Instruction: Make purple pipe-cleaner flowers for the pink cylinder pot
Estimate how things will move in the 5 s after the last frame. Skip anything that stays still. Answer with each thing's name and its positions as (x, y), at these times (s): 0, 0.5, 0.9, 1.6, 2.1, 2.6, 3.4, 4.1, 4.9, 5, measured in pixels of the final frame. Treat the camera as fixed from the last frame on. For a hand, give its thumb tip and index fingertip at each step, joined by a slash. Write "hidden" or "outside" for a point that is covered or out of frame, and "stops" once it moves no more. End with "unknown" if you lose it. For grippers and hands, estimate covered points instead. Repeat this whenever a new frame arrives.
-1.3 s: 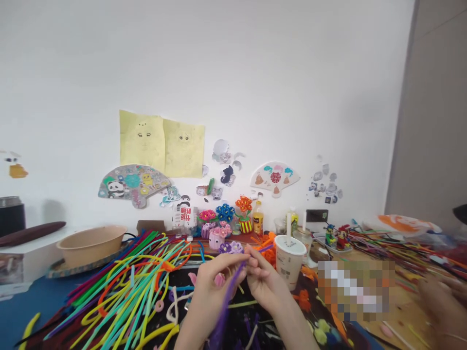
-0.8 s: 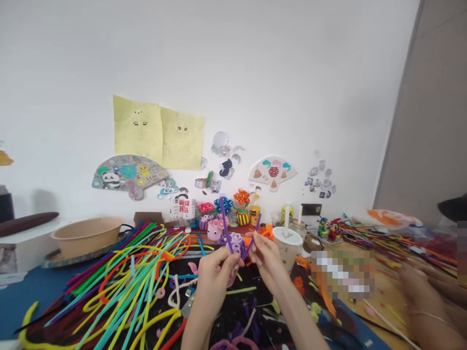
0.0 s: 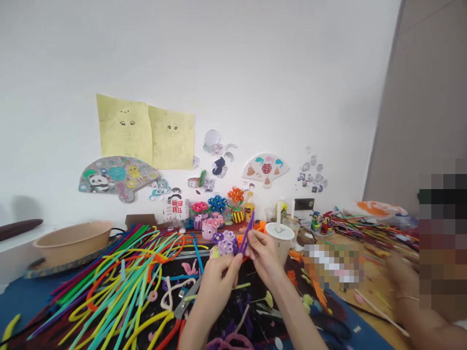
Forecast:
purple pipe cleaner: (246, 238) (245, 239) (235, 254) (245, 244) (242, 239) (241, 245) (239, 242) (239, 242) (243, 249) (242, 250)
left hand: (242, 254)/(233, 286) (237, 252)/(238, 270) (227, 245)/(229, 260) (235, 253)/(236, 257) (241, 249)/(246, 251) (241, 252)/(244, 267) (239, 252)/(243, 264) (241, 252)/(244, 264) (241, 259)/(244, 267) (241, 260)/(243, 267)
right hand: (249, 232)/(241, 233) (248, 233)/(244, 237) (250, 232)/(246, 232) (252, 229)/(246, 232) (238, 240)/(240, 250) (243, 236)/(236, 242) (238, 242)/(234, 244) (239, 240)/(236, 250) (241, 237)/(239, 250) (241, 237)/(241, 252)

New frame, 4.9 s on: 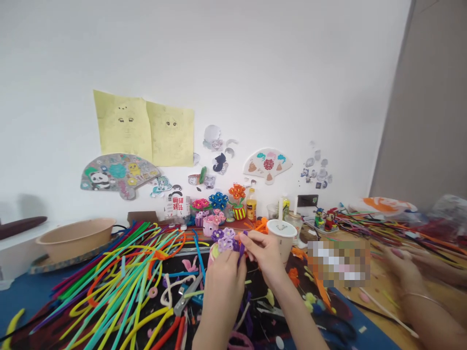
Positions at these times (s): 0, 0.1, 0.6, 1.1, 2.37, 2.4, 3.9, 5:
left hand: (239, 258)/(243, 265) (240, 258)/(242, 265) (243, 257)/(242, 257) (241, 255)/(242, 259) (238, 261)/(236, 267) (238, 262)/(236, 266) (234, 271)/(230, 255) (237, 275)/(234, 263)
right hand: (240, 235)/(238, 248) (239, 235)/(240, 250) (243, 234)/(246, 250) (243, 234)/(247, 249) (244, 236)/(247, 251) (245, 235)/(247, 250) (252, 231)/(257, 248) (259, 228)/(260, 241)

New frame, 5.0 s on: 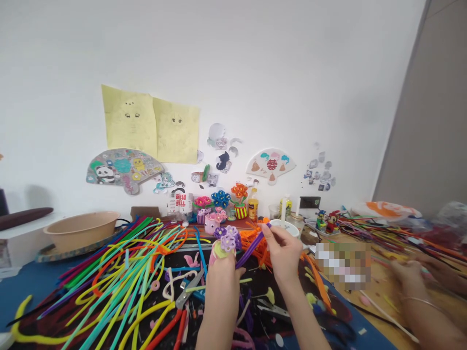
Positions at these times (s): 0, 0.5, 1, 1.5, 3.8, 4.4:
purple pipe cleaner: (251, 248) (251, 246) (252, 246) (253, 245) (227, 214) (225, 217)
red and yellow handled scissors: (183, 297) (183, 297) (183, 297) (183, 297) hidden (172, 272)
left hand: (238, 272)/(236, 259) (235, 265)/(233, 263) (234, 263)/(234, 259) (242, 261)/(239, 259) unknown
right hand: (263, 226)/(263, 239) (264, 226)/(264, 239) (266, 226)/(266, 239) (264, 225)/(266, 239) (234, 185)/(233, 198) (231, 188)/(231, 201)

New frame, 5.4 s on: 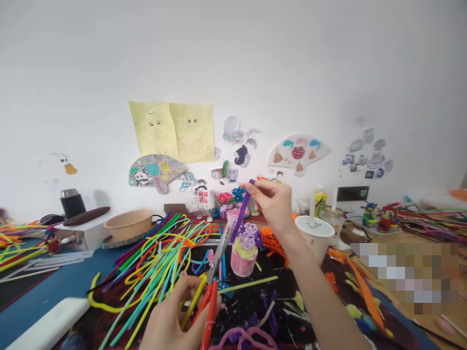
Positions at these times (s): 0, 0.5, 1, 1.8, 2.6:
red and yellow handled scissors: (212, 270) (214, 272) (216, 274) (218, 278) (219, 280)
right hand: (245, 185)/(246, 198) (244, 186)/(240, 187) (243, 185)/(239, 188) (252, 181)/(250, 185) (252, 182)/(249, 184)

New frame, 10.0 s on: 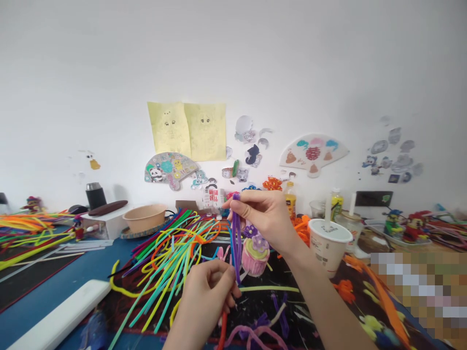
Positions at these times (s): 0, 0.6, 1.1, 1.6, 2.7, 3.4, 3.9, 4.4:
purple pipe cleaner: (236, 239) (235, 240) (251, 221) (256, 218) (256, 228) (257, 230) (252, 227) (249, 224)
left hand: (238, 267)/(239, 289) (234, 269)/(237, 285) (225, 252)/(226, 261) (227, 248)/(229, 254) (240, 277)/(247, 280) (247, 279)/(256, 280) (237, 274)/(246, 286) (236, 268)/(239, 281)
right hand: (226, 201)/(223, 211) (227, 203)/(225, 213) (257, 185)/(252, 190) (267, 179)/(264, 182) (261, 179)/(257, 181) stops

